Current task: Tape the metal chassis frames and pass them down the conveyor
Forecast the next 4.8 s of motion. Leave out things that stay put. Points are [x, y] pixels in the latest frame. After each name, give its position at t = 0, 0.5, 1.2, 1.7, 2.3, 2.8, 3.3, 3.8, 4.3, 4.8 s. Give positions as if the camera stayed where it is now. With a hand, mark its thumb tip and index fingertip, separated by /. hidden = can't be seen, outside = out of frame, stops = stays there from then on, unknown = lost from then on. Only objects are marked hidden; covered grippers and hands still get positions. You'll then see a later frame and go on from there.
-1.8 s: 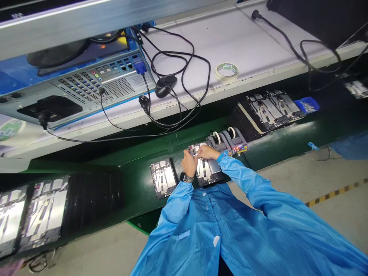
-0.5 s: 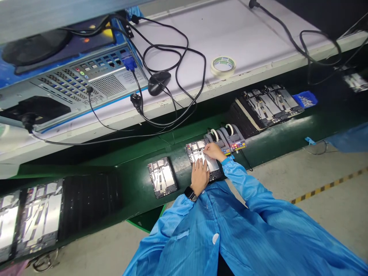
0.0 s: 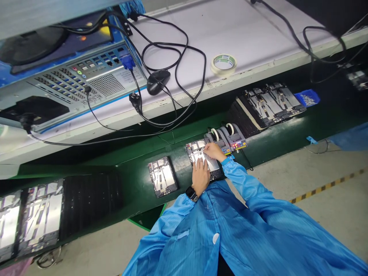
short white tape strip: hidden hidden hidden hidden hidden hidden [240, 152] [241, 152] [245, 150] [250, 153]
left hand: [208, 170]/[207, 159] [208, 170]/[207, 159] [209, 170]/[207, 159] [209, 170]/[208, 160] [206, 166]/[203, 155] [205, 165]/[203, 155] [204, 164]/[203, 155] [205, 165]/[205, 155] [205, 165]/[205, 156] [203, 156]/[203, 150]
right hand: [204, 150]/[205, 152] [205, 151]/[206, 152] [206, 151]/[207, 153] [196, 153]/[205, 150] [201, 152]/[211, 150] [205, 150]/[213, 152] [241, 152]/[243, 155] [241, 152]/[242, 154] [238, 151]/[244, 152] [241, 154]/[248, 154]

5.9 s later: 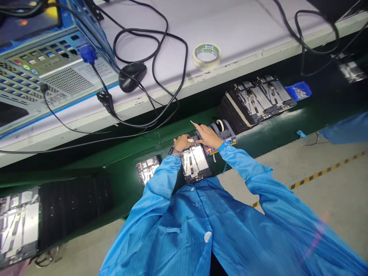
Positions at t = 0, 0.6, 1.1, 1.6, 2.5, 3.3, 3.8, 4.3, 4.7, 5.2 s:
short white tape strip: [192, 122] hidden hidden hidden [187, 132] [181, 136] [177, 140] [173, 140] [173, 140] [170, 142]
left hand: [197, 142]/[190, 138] [196, 143]/[190, 138] [196, 143]/[190, 138] [196, 143]/[190, 138] [196, 143]/[190, 138] [196, 143]/[190, 138] [173, 150]/[171, 144] [178, 151]/[175, 147] stops
right hand: [198, 142]/[193, 123] [199, 142]/[191, 133] [199, 142]/[190, 131] [198, 142]/[190, 132] [196, 144]/[190, 133] [197, 145]/[200, 130] [185, 152]/[179, 141] [183, 150]/[176, 143] [182, 148]/[176, 142] [181, 148]/[172, 142]

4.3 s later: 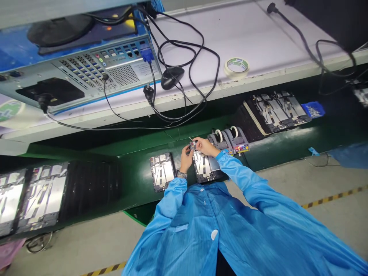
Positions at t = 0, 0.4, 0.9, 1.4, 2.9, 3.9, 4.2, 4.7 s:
short white tape strip: [190, 139] [190, 139] [187, 140] [189, 139] [195, 150] stops
right hand: [198, 149]/[192, 141] [197, 147]/[192, 141] [196, 147]/[188, 141] [198, 146]/[191, 140] [200, 153]/[196, 149] [201, 150]/[197, 150] [201, 152]/[198, 152] [202, 153]/[195, 148]

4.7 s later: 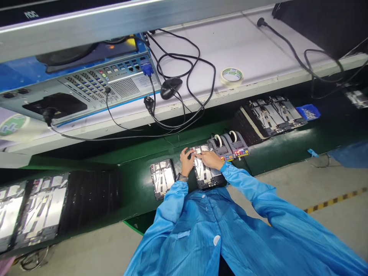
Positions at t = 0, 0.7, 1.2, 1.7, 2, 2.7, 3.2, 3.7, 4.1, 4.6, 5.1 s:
metal chassis frame: [207, 166] [205, 165] [167, 181] [163, 178] stops
long white tape strip: [225, 167] [225, 167] [225, 167] [225, 167] [225, 167] [227, 165] [222, 161] [200, 157] [197, 157] stops
left hand: [194, 154]/[195, 151] [202, 171]/[194, 163] [158, 186]/[157, 182] [156, 180]/[155, 178] [157, 183]/[159, 184] [187, 168]/[187, 165] [186, 169]/[185, 167] [189, 165]/[189, 165] [190, 162]/[191, 162] [192, 160]/[192, 160] [192, 159]/[192, 160]
right hand: [203, 158]/[195, 154] [218, 171]/[218, 166] [179, 191]/[177, 183] [171, 191]/[173, 180] [181, 197]/[179, 194] [226, 165]/[227, 167] [224, 165]/[224, 166] [203, 161]/[204, 162] [201, 158]/[201, 159] stops

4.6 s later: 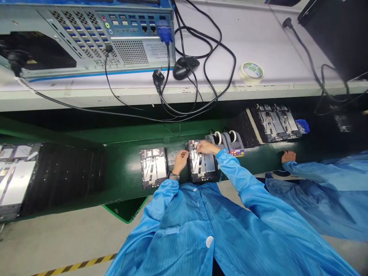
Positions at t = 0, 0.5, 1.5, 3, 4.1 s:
left hand: [188, 153]/[189, 153] [189, 152]/[189, 153] [192, 152]/[189, 149] [206, 170]/[205, 159] [205, 168]/[206, 158]
right hand: [197, 152]/[198, 153] [197, 153]/[198, 153] [201, 152]/[202, 153] [205, 151]/[205, 152] [202, 149]/[209, 149]

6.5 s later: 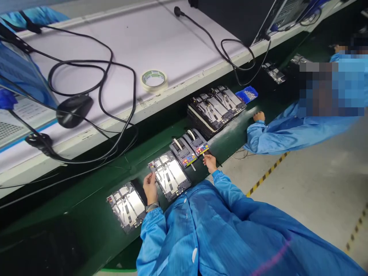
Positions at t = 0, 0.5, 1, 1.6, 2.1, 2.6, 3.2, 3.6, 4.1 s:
short white tape strip: [204, 156] [208, 152] [211, 151] [164, 141] [167, 141] [164, 142] [162, 143] [160, 144] [165, 137]
short white tape strip: hidden hidden [205, 156] [165, 158] stops
left hand: [155, 174]/[153, 173] [154, 174]/[153, 174] [155, 172]/[149, 171] [168, 157]/[164, 153] stops
right hand: [205, 155]/[205, 156] [204, 154]/[209, 153] [205, 157]/[211, 153] [173, 155]/[167, 141] [176, 152]/[168, 142] [173, 156]/[161, 148] [170, 159]/[160, 148] [171, 159]/[162, 143] [172, 153]/[168, 138]

